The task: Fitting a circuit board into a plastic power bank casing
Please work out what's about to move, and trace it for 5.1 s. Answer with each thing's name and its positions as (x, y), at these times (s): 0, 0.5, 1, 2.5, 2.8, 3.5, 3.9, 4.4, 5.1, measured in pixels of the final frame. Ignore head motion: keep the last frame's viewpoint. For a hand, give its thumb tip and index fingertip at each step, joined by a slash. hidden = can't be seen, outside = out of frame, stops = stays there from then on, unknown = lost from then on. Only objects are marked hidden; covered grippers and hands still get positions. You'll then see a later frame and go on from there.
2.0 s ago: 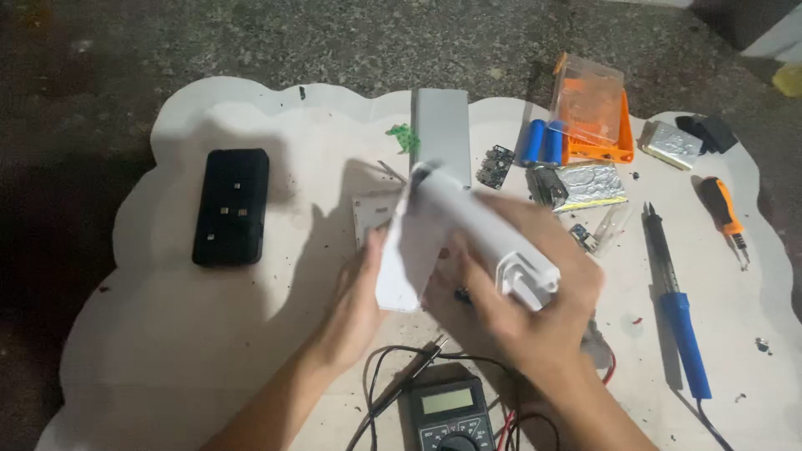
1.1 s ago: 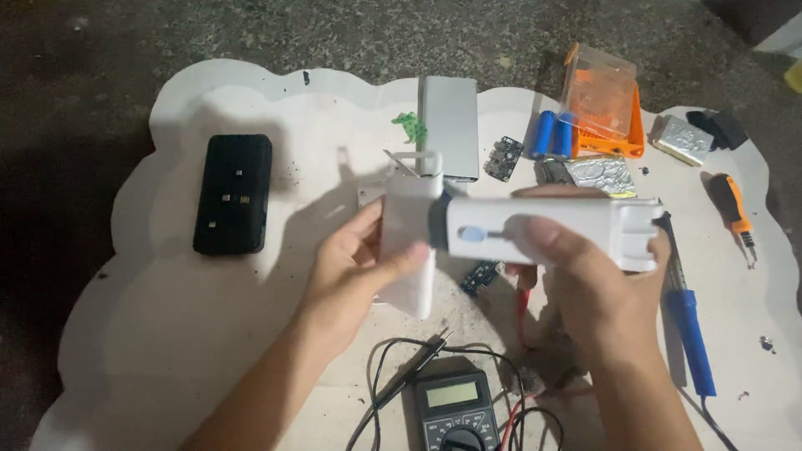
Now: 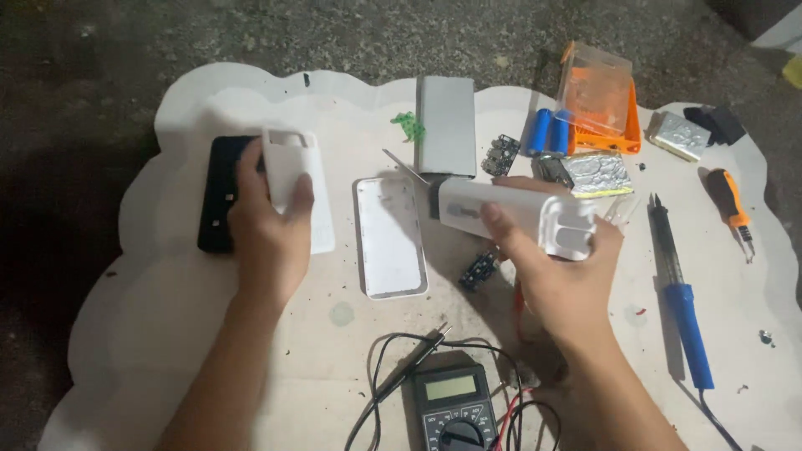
white cleaning brush with dark bristles: (511, 214) (504, 210) (516, 201) (525, 210) (501, 219) (520, 209) (490, 232) (436, 260) (424, 285)
white casing cover with rectangular slot: (297, 190) (308, 197) (314, 206) stops
white power bank casing shell: (391, 237) (391, 237) (403, 221) (417, 231) (412, 226) (391, 225) (398, 224) (391, 217) (395, 225)
left hand: (300, 181)/(261, 144) (375, 226)/(367, 201) (377, 208)/(378, 179) (403, 242)/(406, 198) (396, 236)/(394, 190) (368, 215)/(376, 168) (379, 219)/(385, 177) (346, 202)/(399, 191) (355, 206)/(427, 223)
right hand: (492, 212)/(504, 194) (489, 205)/(497, 195) (497, 192)/(511, 205) (504, 210)/(519, 182) (479, 248)/(487, 189) (491, 220)/(511, 181) (465, 261)/(479, 203) (421, 296)/(420, 232) (395, 300)/(394, 265)

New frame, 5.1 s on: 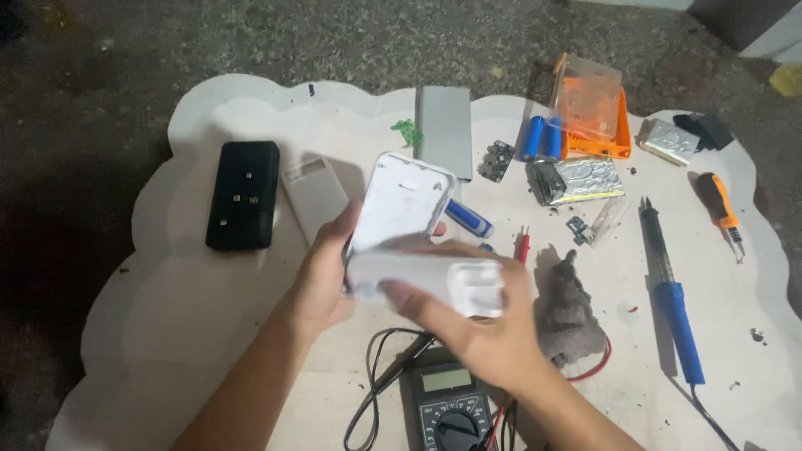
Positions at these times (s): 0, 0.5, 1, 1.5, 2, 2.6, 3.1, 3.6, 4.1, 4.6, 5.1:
white cleaning brush with dark bristles: (424, 278) (423, 287) (491, 243) (468, 266) (500, 236) (431, 284) (472, 235) (463, 238) (454, 247) (439, 280) (447, 262)
white power bank casing shell: (396, 222) (394, 217) (406, 219) (399, 200) (409, 228) (417, 207) (409, 242) (407, 241) (406, 244) (393, 219) (406, 208)
left hand: (358, 204)/(427, 221) (354, 193)/(401, 196) (385, 219)/(406, 243) (376, 222)/(393, 178) (387, 231)/(421, 219) (386, 234)/(411, 196) (375, 215)/(394, 175) (390, 220)/(411, 184) (390, 217)/(419, 198) (368, 212)/(393, 183) (386, 226)/(404, 189)
right hand: (395, 292)/(395, 259) (399, 309)/(400, 258) (461, 240)/(486, 206) (447, 274)/(439, 255) (470, 226)/(486, 212) (405, 289)/(424, 292) (437, 262)/(455, 215) (463, 270)/(459, 204) (434, 271)/(454, 212) (417, 291)/(427, 280) (430, 267)/(442, 238)

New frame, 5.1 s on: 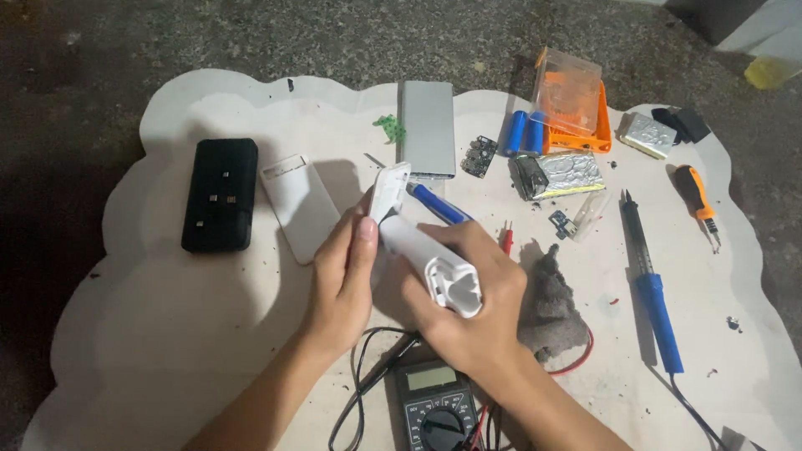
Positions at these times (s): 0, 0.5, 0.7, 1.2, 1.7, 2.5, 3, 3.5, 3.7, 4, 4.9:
white cleaning brush with dark bristles: (429, 261) (467, 217) (446, 236) (428, 263) (439, 249) (415, 257) (475, 228) (437, 260) (424, 273) (460, 229) (473, 225)
white power bank casing shell: (387, 207) (384, 233) (380, 231) (361, 218) (382, 226) (365, 223) (368, 225) (388, 229) (382, 224) (376, 233) (394, 243)
left hand: (367, 225)/(386, 188) (357, 218)/(385, 185) (351, 220)/(405, 216) (330, 203)/(370, 187) (360, 221)/(388, 198) (326, 210)/(389, 200) (344, 209)/(378, 185) (372, 227)/(399, 195) (364, 218)/(385, 187) (359, 205)/(379, 186) (363, 218)/(411, 221)
right hand: (412, 266)/(424, 237) (453, 223)/(458, 194) (428, 241)/(421, 213) (403, 281)/(410, 270) (418, 258)/(425, 219) (390, 268)/(391, 255) (441, 228)/(459, 203) (421, 269)/(427, 243) (404, 282)/(423, 279) (453, 226)/(435, 214) (463, 225)/(455, 212)

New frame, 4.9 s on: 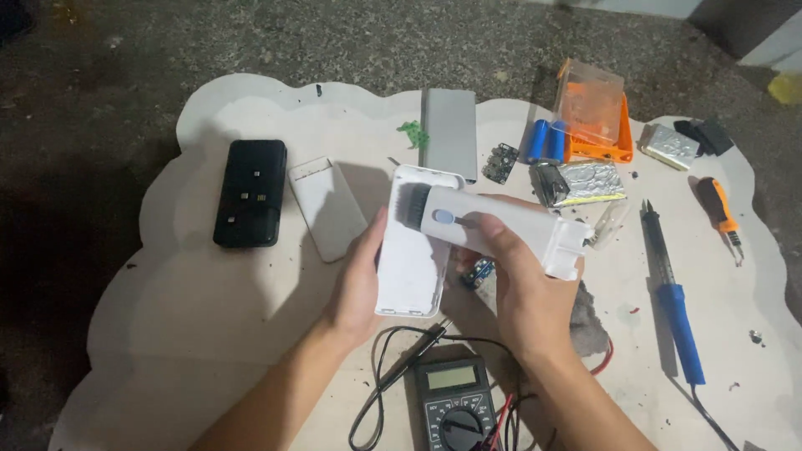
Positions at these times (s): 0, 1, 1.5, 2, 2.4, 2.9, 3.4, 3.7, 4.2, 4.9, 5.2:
white cleaning brush with dark bristles: (494, 227) (481, 244) (450, 257) (431, 261) (511, 236) (515, 224) (488, 245) (425, 288) (452, 266) (450, 261) (455, 267)
white power bank casing shell: (415, 243) (388, 221) (397, 231) (397, 228) (413, 228) (419, 230) (411, 223) (386, 209) (387, 215) (384, 216) (374, 211)
left hand: (386, 217)/(431, 222) (359, 200)/(377, 181) (369, 210)/(395, 187) (383, 213)/(399, 183) (403, 228)/(414, 185) (403, 233)/(428, 201) (397, 222)/(412, 187) (365, 207)/(384, 176) (354, 200)/(403, 189) (344, 189)/(414, 194) (334, 187)/(396, 178)
right hand: (484, 226)/(476, 214) (450, 242)/(468, 208) (428, 268)/(442, 216) (417, 284)/(428, 223) (488, 224)/(502, 204) (491, 211)/(507, 195) (454, 241)/(470, 213) (394, 285)/(401, 260) (425, 271)/(430, 249) (420, 271)/(426, 233) (420, 267)/(430, 245)

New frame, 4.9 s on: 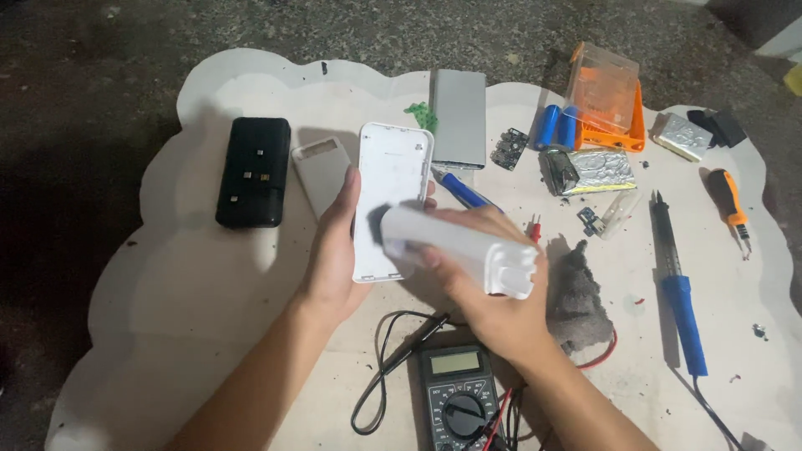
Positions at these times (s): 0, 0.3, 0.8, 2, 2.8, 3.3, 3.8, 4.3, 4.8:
white cleaning brush with dark bristles: (457, 248) (462, 254) (434, 268) (474, 211) (425, 256) (431, 260) (535, 198) (544, 194) (515, 204)
white power bank casing shell: (390, 202) (380, 196) (377, 198) (410, 216) (394, 194) (400, 200) (402, 225) stops
left hand: (351, 172)/(420, 179) (340, 170)/(403, 163) (341, 169)/(399, 164) (418, 184)/(413, 164) (395, 195)/(400, 170) (400, 195)/(407, 173) (405, 207)/(415, 193) (410, 209)/(418, 192) (408, 210)/(414, 186)
right hand: (427, 257)/(433, 219) (427, 254)/(437, 231) (402, 269)/(404, 239) (449, 221)/(469, 173) (414, 282)/(406, 219) (419, 279)/(412, 222) (533, 183)/(517, 186) (519, 189)/(539, 184) (478, 208)/(488, 183)

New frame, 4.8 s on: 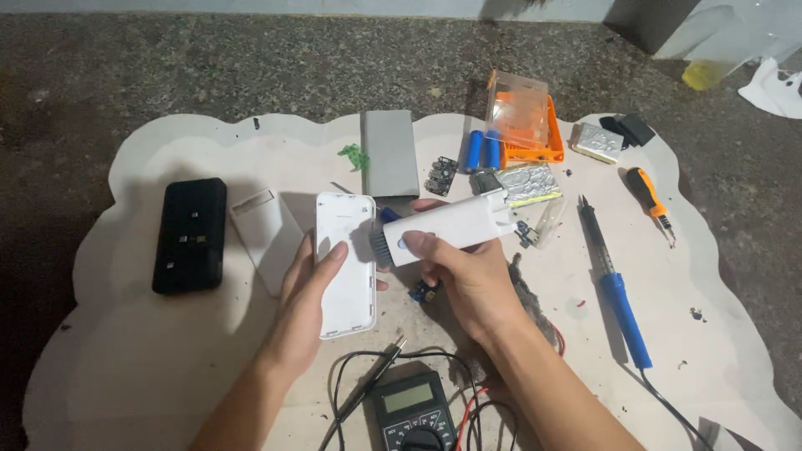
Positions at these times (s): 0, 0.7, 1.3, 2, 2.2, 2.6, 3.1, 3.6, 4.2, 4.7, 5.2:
white cleaning brush with dark bristles: (445, 228) (446, 227) (446, 226) (449, 228) (448, 228) (450, 225) (456, 223) (458, 220) (450, 231) (451, 237) (471, 231)
white power bank casing shell: (346, 266) (348, 264) (349, 265) (352, 266) (352, 268) (353, 265) (352, 267) (354, 265) (362, 270) stops
left hand: (343, 249)/(352, 223) (343, 244)/(350, 225) (344, 246)/(351, 228) (349, 251)/(358, 234) (349, 248)/(358, 233) (349, 251)/(360, 236) (351, 250)/(360, 241) (343, 246)/(365, 231) (353, 258)/(371, 232) (347, 260)/(364, 227) (337, 251)/(375, 240)
right hand: (409, 238)/(418, 211) (403, 231)/(417, 216) (405, 228)/(421, 221) (404, 224)/(423, 219) (404, 227)/(419, 217) (406, 228)/(421, 218) (414, 226)/(427, 218) (432, 217)/(442, 194) (415, 230)/(433, 204) (412, 235)/(419, 204) (435, 226)/(439, 200)

